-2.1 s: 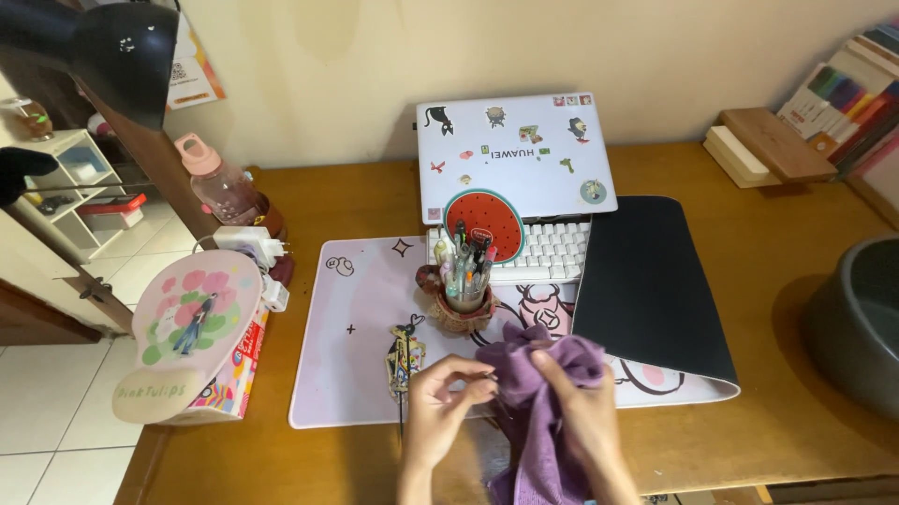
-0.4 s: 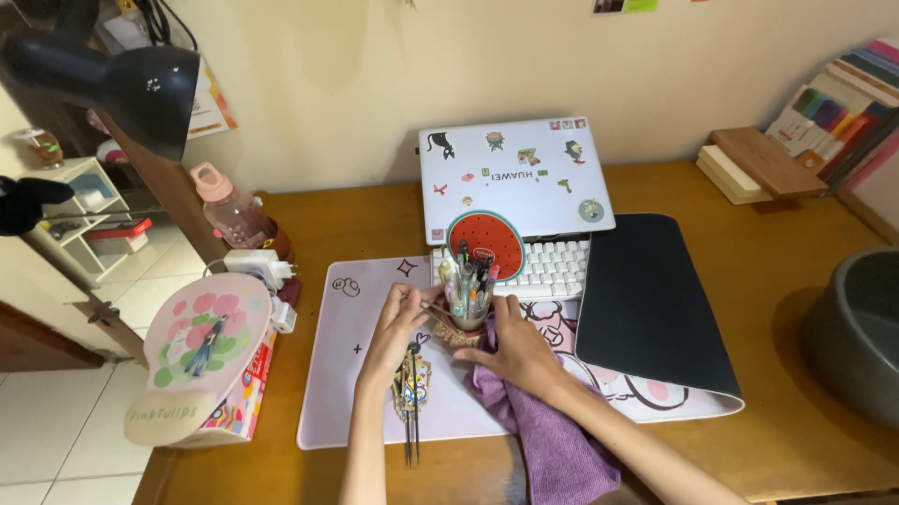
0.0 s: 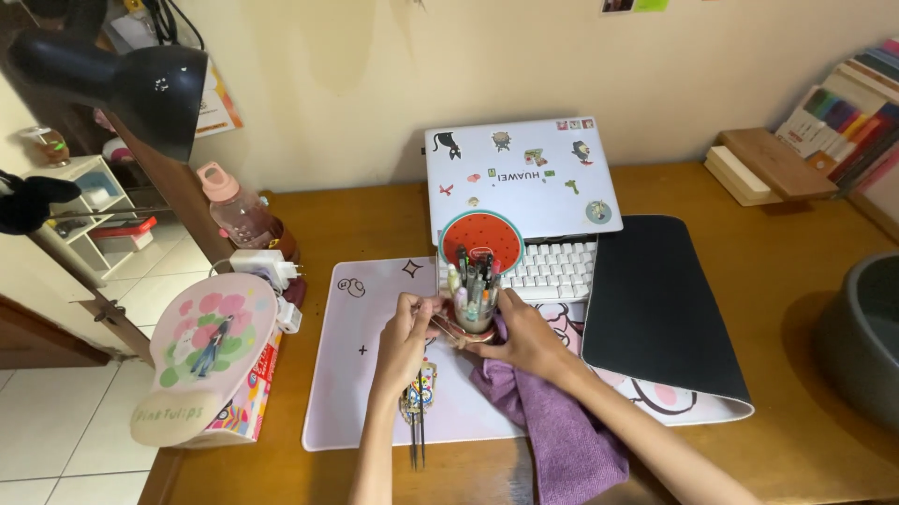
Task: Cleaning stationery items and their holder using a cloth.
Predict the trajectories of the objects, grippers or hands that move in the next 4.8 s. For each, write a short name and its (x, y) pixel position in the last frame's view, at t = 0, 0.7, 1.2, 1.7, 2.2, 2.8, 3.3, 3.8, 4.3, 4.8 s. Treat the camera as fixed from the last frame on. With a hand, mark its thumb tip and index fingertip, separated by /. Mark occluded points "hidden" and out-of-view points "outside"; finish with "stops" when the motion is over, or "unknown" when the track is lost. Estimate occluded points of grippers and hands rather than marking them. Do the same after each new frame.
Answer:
left hand: (427, 301)/(432, 310) (419, 282)/(413, 280) (425, 276)/(417, 271) (449, 275)/(442, 268) (463, 296)/(466, 292) (501, 334)/(456, 285) (470, 326)/(455, 287) (479, 320)/(454, 281) (497, 315)/(449, 256) (468, 299)/(459, 262)
right hand: (465, 351)/(490, 305) (484, 346)/(509, 268) (457, 292)/(447, 275) (462, 279)/(458, 277) (466, 276)/(461, 276) (498, 240)/(491, 255) (492, 268)/(491, 290) (469, 290)/(462, 285) (508, 298)/(503, 264) (469, 326)/(477, 251)

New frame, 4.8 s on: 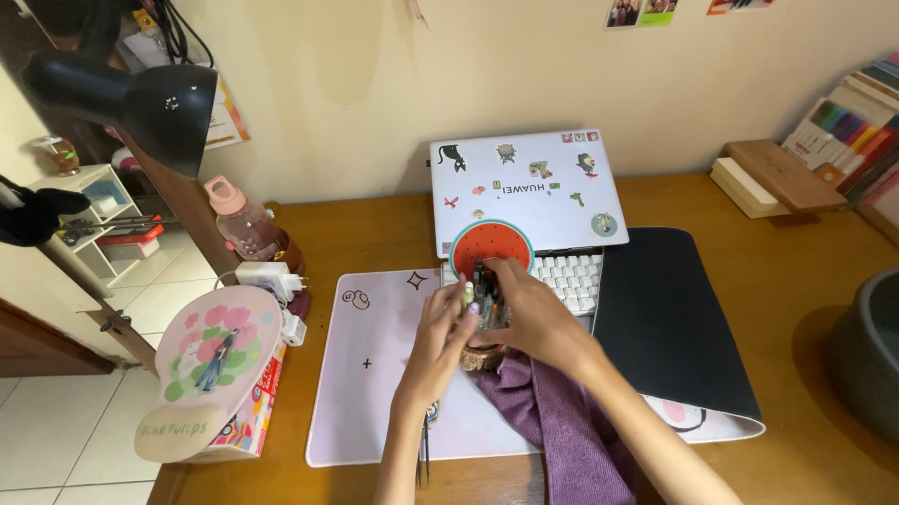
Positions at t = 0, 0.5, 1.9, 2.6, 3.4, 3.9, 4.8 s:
left hand: (473, 314)/(465, 276) (472, 335)/(464, 286) (495, 341)/(456, 276) (471, 270)/(467, 262) (462, 278)/(459, 279) (472, 297)/(470, 287) (466, 301)/(463, 279)
right hand: (475, 341)/(483, 265) (458, 317)/(470, 272) (460, 322)/(476, 265) (482, 281)/(475, 267) (490, 273)/(480, 272) (492, 301)/(484, 292) (494, 301)/(481, 291)

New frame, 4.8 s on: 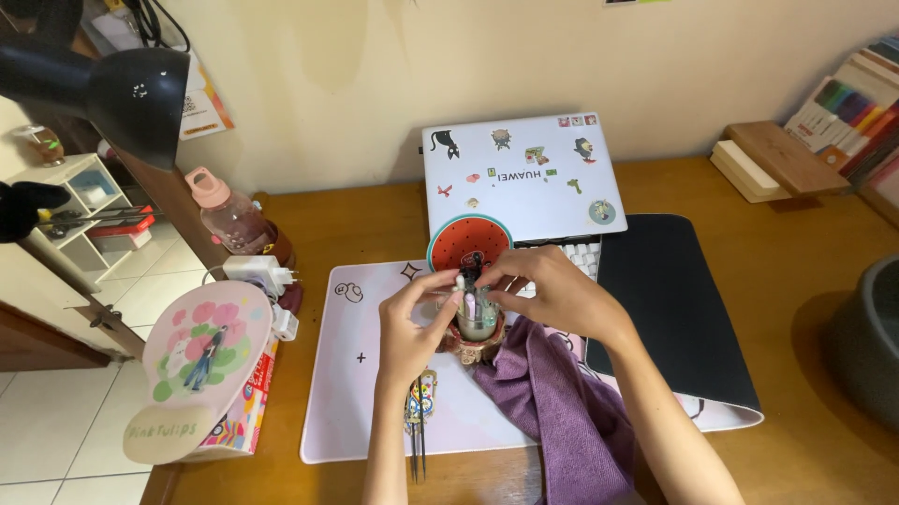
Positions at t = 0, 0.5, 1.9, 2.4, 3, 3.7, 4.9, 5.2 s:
pale green pen: hidden hidden hidden hidden (486, 298) (488, 298) (529, 247) (506, 269)
left hand: (460, 296)/(457, 273) (458, 298)/(464, 277) (465, 293)/(472, 287) (464, 296)/(472, 289) (469, 295)/(476, 287) (453, 298)/(477, 286) (495, 307)/(484, 286) (504, 309)/(491, 276)
right hand: (489, 297)/(476, 286) (475, 267)/(465, 262) (491, 280)/(482, 276) (481, 308)/(476, 294) (492, 302)/(482, 291) (492, 315)/(487, 287) (541, 232)/(559, 195) (509, 263)/(513, 231)

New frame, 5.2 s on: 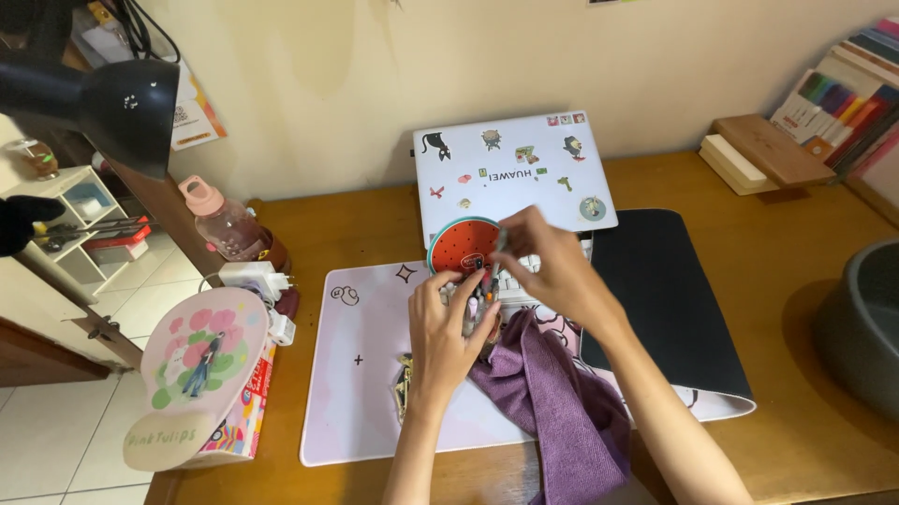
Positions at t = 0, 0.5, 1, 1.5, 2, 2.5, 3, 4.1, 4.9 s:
left hand: (496, 305)/(482, 274) (497, 303)/(482, 276) (512, 297)/(488, 274) (503, 298)/(483, 278) (489, 315)/(476, 292) (477, 311)/(471, 296) (476, 311)/(471, 295) (470, 314)/(460, 287) (485, 321)/(452, 308)
right hand: (499, 260)/(502, 228) (493, 276)/(488, 257) (493, 267)/(491, 258) (496, 262)/(490, 260) (496, 297)/(482, 297) (490, 300)/(480, 301) (491, 308)/(489, 297) (477, 307)/(472, 297) (452, 286)/(452, 281)

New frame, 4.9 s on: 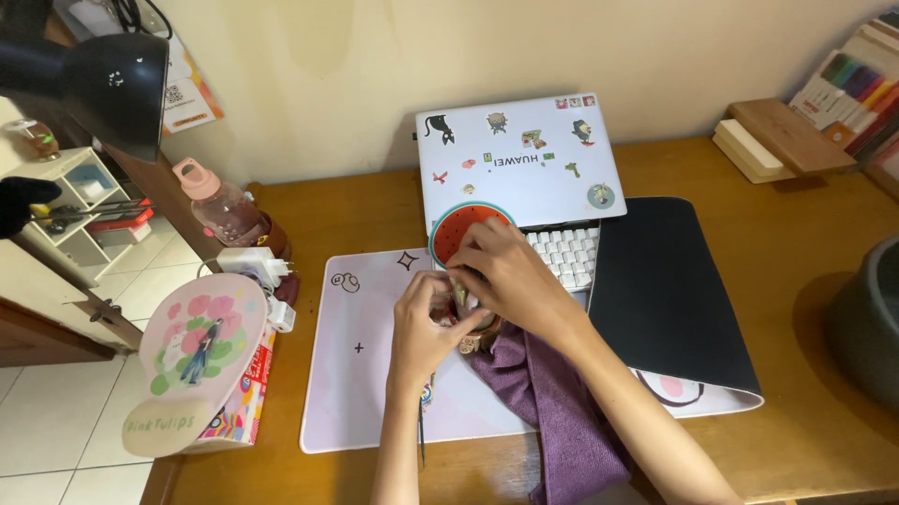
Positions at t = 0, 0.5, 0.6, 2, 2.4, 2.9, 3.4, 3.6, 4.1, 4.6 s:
left hand: (487, 311)/(453, 296) (492, 313)/(448, 287) (489, 309)/(452, 283) (469, 293)/(455, 273) (494, 307)/(457, 273) stops
right hand: (454, 274)/(454, 270) (456, 258)/(462, 247) (461, 259)/(466, 246) (488, 292)/(484, 276) (479, 268)/(473, 267) (476, 261)/(469, 257) (485, 235)/(476, 230) (476, 249)/(470, 245) (493, 249)/(482, 251) (484, 254)/(489, 252)

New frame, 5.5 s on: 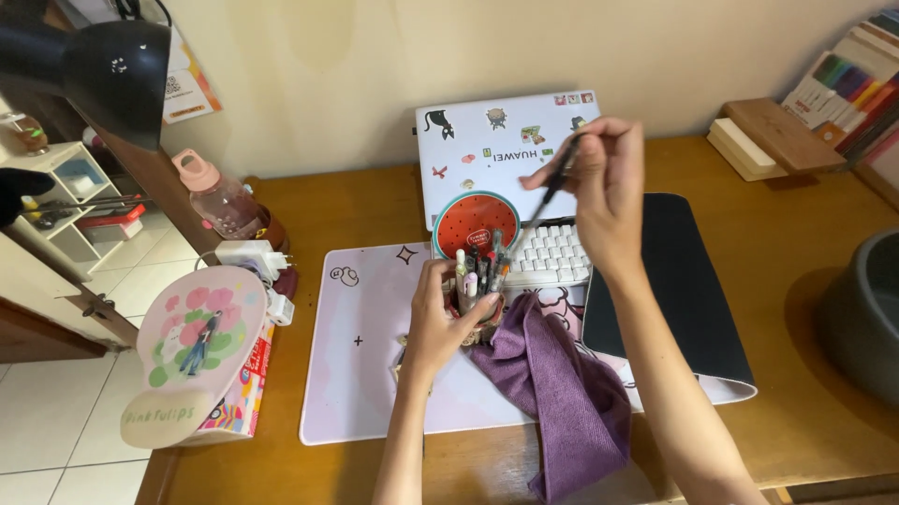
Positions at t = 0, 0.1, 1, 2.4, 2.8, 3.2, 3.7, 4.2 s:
black pen: (544, 201) (552, 178) (499, 251) (514, 242) (500, 235) (499, 235) (498, 236) (494, 246)
left hand: (496, 298)/(461, 267) (496, 296)/(460, 267) (494, 297)/(460, 268) (486, 288)/(442, 266) (485, 291)/(436, 261) stops
right hand: (595, 143)/(582, 133) (577, 150)/(567, 141) (475, 256)/(474, 243) (526, 188)/(529, 212) (498, 177)/(509, 201) (494, 172)/(505, 197) (495, 173)/(507, 200) (485, 185)/(500, 208)

